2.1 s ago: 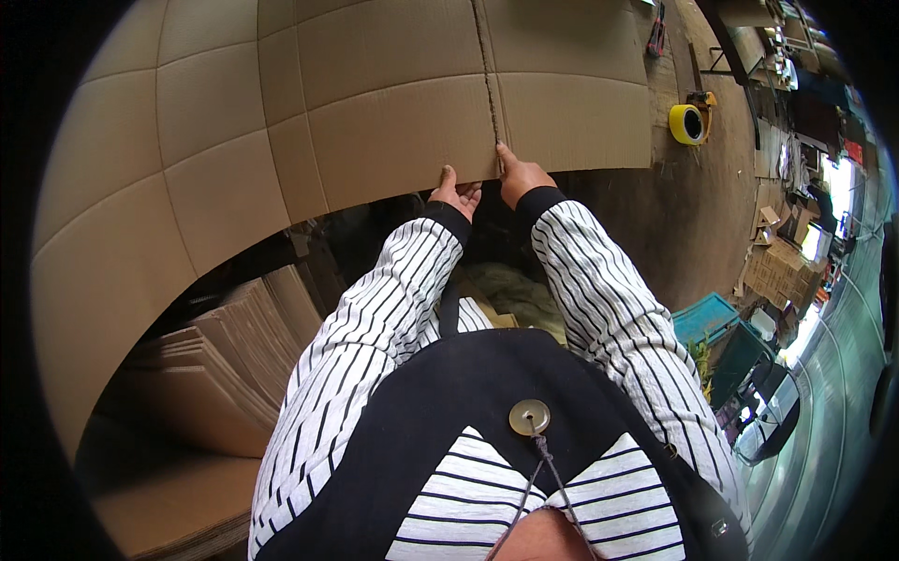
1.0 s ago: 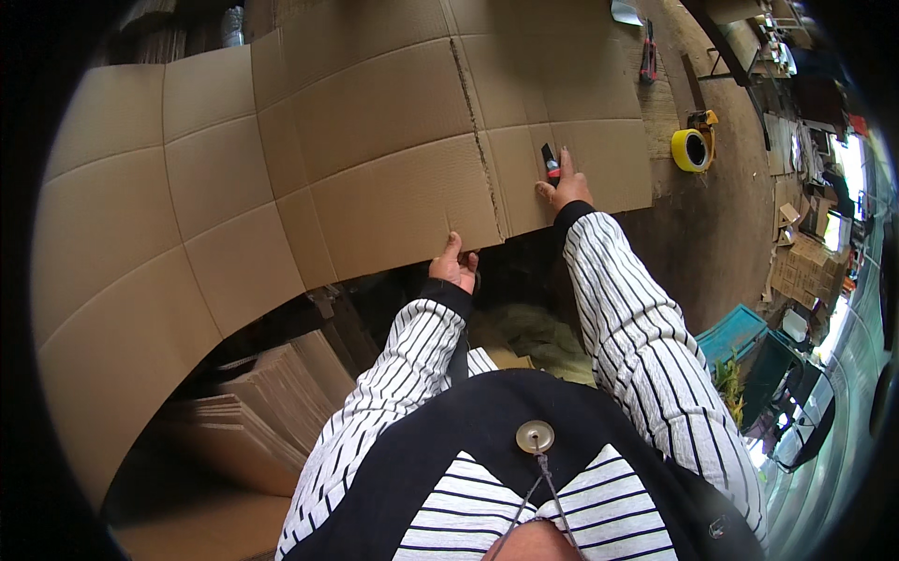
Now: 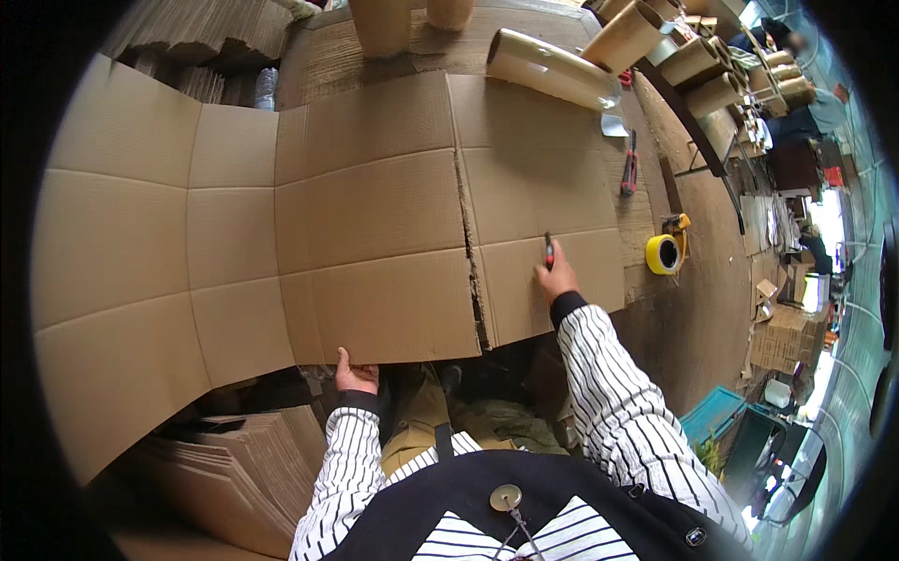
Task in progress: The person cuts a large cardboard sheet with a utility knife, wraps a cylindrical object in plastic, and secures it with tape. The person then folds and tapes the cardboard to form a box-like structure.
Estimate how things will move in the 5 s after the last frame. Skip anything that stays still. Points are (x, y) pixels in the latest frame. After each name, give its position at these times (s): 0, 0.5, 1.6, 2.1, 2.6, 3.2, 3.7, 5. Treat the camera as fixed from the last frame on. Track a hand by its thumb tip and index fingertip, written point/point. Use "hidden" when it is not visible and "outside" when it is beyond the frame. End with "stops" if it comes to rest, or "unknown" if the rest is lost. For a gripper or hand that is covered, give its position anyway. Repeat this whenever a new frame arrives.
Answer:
large creased cardboard sheet: (246, 231) (262, 237) (221, 186) (288, 144) (230, 198) (204, 165) stops
smaller cut cardboard panel: (541, 203) (553, 210) (545, 205) (533, 205) (520, 213) (516, 206) (511, 220) (509, 217)
black and red utility knife with rubber grip: (549, 254) (544, 213) (540, 231) (529, 231) (527, 234) (519, 219) (631, 222) hidden
cardboard tube with plastic-wrapped end: (552, 67) (552, 67) (552, 67) (552, 67) (552, 67) (552, 67) (552, 67) (551, 90)
left hand: (340, 344)/(354, 342) (357, 353)/(360, 350) (402, 201)/(404, 199) (432, 125)/(418, 127) (395, 134)/(392, 122) (463, 230)/(451, 200) (447, 235)/(430, 213) (491, 250)/(467, 218)
right hand: (533, 265)/(555, 234) (521, 236)/(559, 200) (525, 258)/(553, 218) (514, 261)/(541, 219) (512, 262)/(541, 221) (504, 252)/(533, 213) (611, 231)/(638, 213) (574, 111)/(580, 102)

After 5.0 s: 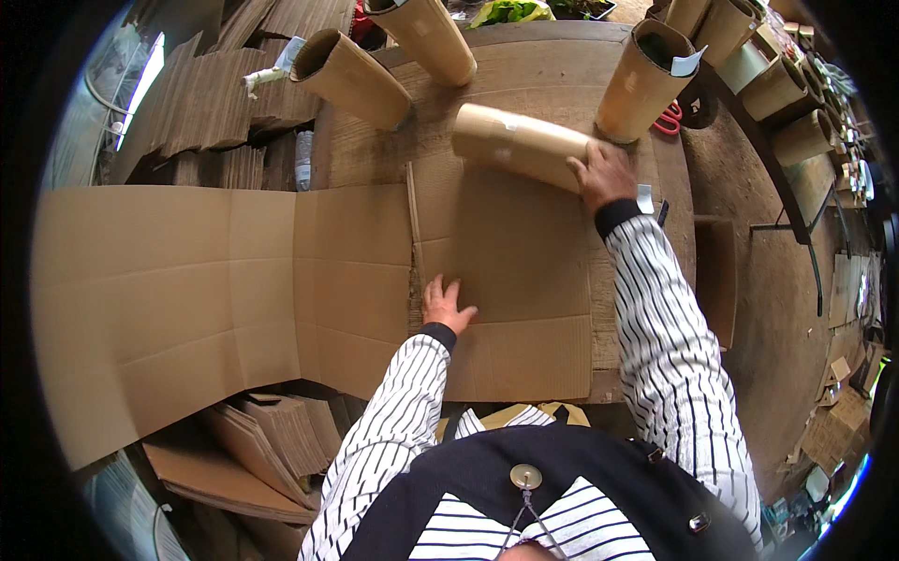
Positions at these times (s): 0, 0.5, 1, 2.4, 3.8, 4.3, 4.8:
smaller cut cardboard panel: (506, 273) (528, 293) (521, 306) (533, 304) (525, 302) (512, 304) (518, 297)
cardboard tube with plastic-wrapped end: (531, 146) (530, 235) (523, 267) (531, 262) (528, 262) (523, 262) (531, 261)
left hand: (471, 309)/(452, 277) (560, 246)/(567, 191) (533, 301)/(545, 238) (534, 292)/(555, 230) (549, 287)/(563, 229) (554, 286)/(572, 234) (565, 287)/(574, 234)
right hand: (575, 164)/(593, 148) (603, 265)/(596, 264) (581, 283)/(560, 281) (589, 282)/(569, 280) (571, 369)/(592, 360) (577, 362)/(587, 365) (606, 321)/(603, 307)

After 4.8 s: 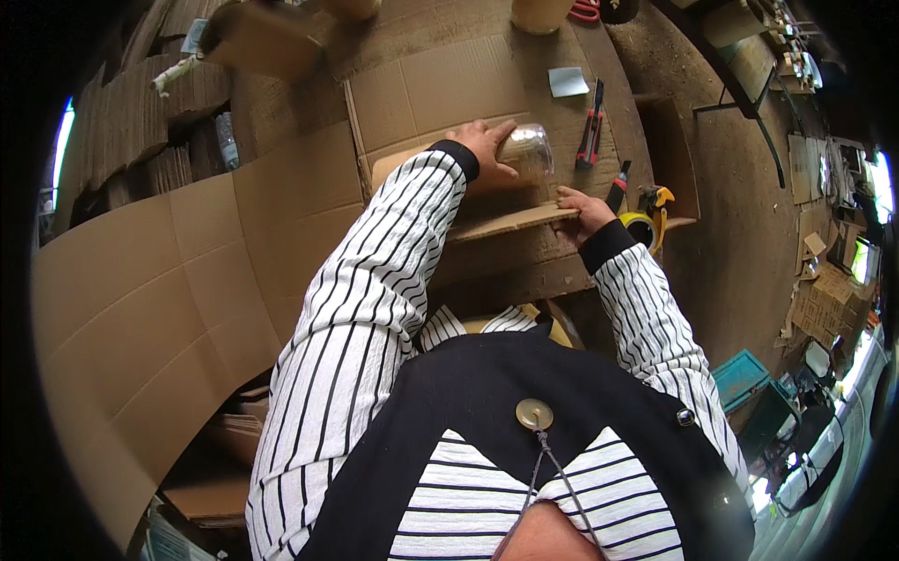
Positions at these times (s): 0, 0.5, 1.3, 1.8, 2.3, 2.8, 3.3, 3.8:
smaller cut cardboard panel: (464, 189) (451, 133) (433, 127) (423, 157) (452, 220) (475, 216) (507, 229) (495, 230)
cardboard tube with plastic-wrapped end: (471, 158) (455, 166) (452, 165) hidden hidden hidden (548, 198) hidden
left hand: (511, 175)/(508, 125) (487, 196)/(497, 161) (501, 186)/(498, 182) (488, 183)/(491, 167) (440, 264)/(429, 241) (491, 233)/(492, 196) (507, 220)/(512, 190) (514, 220)/(507, 193)
right hand: (562, 201)/(556, 191) (569, 149)/(569, 152) (476, 51)/(485, 33) (526, 178)/(500, 135) (522, 229)/(500, 196) (554, 225)/(575, 189) (630, 224)/(657, 219) (651, 236)/(661, 211)

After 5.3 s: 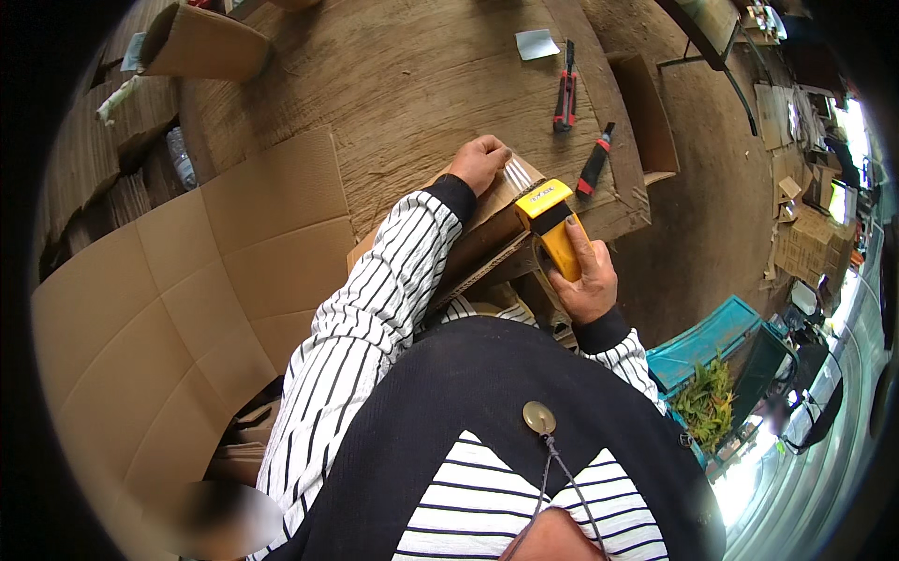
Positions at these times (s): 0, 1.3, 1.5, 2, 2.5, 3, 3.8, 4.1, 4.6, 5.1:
smaller cut cardboard panel: (471, 231) (483, 212) (449, 203) (435, 200) (439, 207) (455, 222) (457, 224) (464, 224) (465, 221) (475, 230)
yellow tape dispenser: (553, 229) (536, 218) (540, 221) (547, 228) (598, 271) (593, 276) (573, 261) (556, 244) (567, 232) (594, 272)
left hand: (508, 151)/(508, 156) (504, 159)/(499, 143) (515, 191)/(517, 162) (529, 204)/(517, 153) (511, 188)/(502, 156) (504, 192)/(503, 156) (522, 180)/(491, 156) (523, 178)/(494, 162) (506, 152)/(497, 153) (514, 166)/(515, 161)
right hand: (554, 271)/(570, 221) (551, 247)/(565, 206) (554, 244)/(569, 208) (546, 231)/(567, 196) (573, 252)/(582, 202) (569, 278)/(573, 243) (540, 273)/(541, 238) (544, 245)/(538, 222) (558, 226)/(586, 214) (566, 276)/(611, 249)

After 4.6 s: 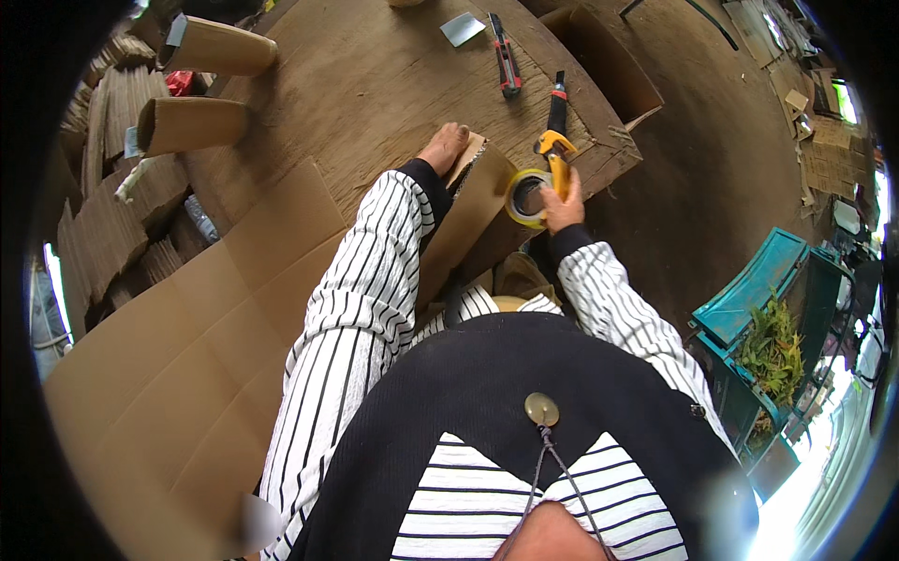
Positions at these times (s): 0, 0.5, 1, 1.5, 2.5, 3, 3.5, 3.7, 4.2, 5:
smaller cut cardboard panel: (461, 210) (465, 212) (441, 213) (441, 213) (441, 213) (458, 204) (453, 204) (449, 205) (437, 223) (450, 225)
yellow tape dispenser: (542, 184) (553, 199) (524, 254) (529, 256) (497, 258) (491, 244) (490, 242) (486, 236) (486, 256) (495, 242)
left hand: (465, 131)/(463, 136) (465, 137)/(470, 134) (442, 204)/(449, 208) (390, 156)/(395, 159) (376, 148)/(381, 149) (426, 173)/(419, 174) (436, 186)/(434, 170) (434, 179)/(431, 164) (431, 212)/(429, 183) (437, 212)/(425, 183)
right hand: (545, 187)/(573, 169) (552, 227)/(585, 183) (559, 285)/(549, 235) (560, 291)/(549, 237) (527, 299)/(516, 237) (518, 281)/(504, 228) (514, 274)/(503, 224) (508, 267)/(495, 219) (494, 280)/(495, 231) (502, 268)/(498, 237)

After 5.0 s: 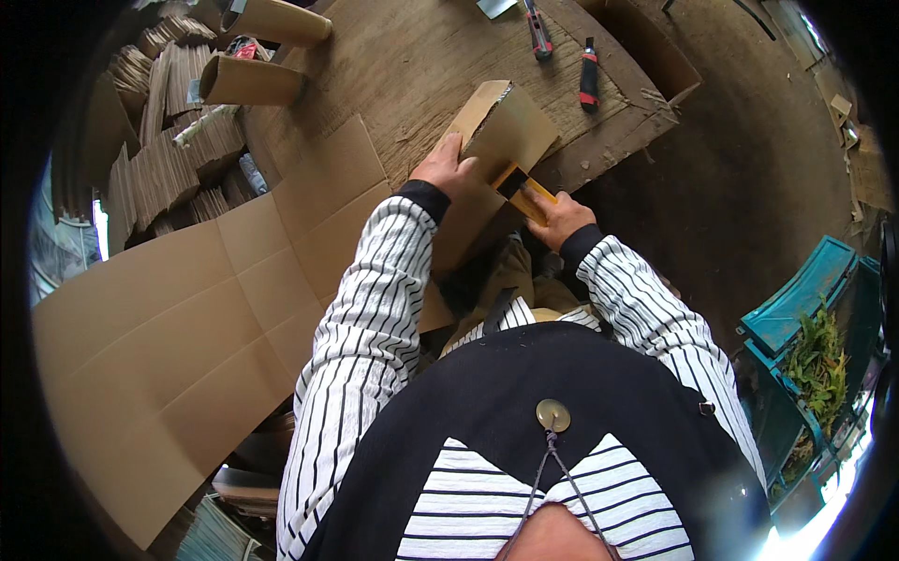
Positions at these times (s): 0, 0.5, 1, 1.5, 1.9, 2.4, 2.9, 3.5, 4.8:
smaller cut cardboard panel: (478, 168) (475, 166) (483, 157) (479, 155) (479, 155) (479, 155) (479, 155) (491, 150) (502, 145)
yellow tape dispenser: (525, 195) (520, 190) (592, 240) (599, 241) (581, 248) (592, 232) (590, 115) (547, 69) (600, 130)
left hand: (468, 161)/(458, 134) (478, 154)/(459, 132) (506, 138)/(499, 117) (560, 194)/(564, 192) (543, 199)/(556, 203) (563, 173)/(565, 179) (487, 75)/(490, 80) (445, 93)/(438, 103) (505, 116)/(480, 94)
right hand: (532, 222)/(529, 190) (528, 210)/(540, 200) (588, 245)/(598, 215) (602, 274)/(616, 230) (596, 285)/(592, 241) (612, 275)/(609, 220) (626, 151)/(604, 93) (564, 72)/(530, 56) (614, 134)/(588, 112)

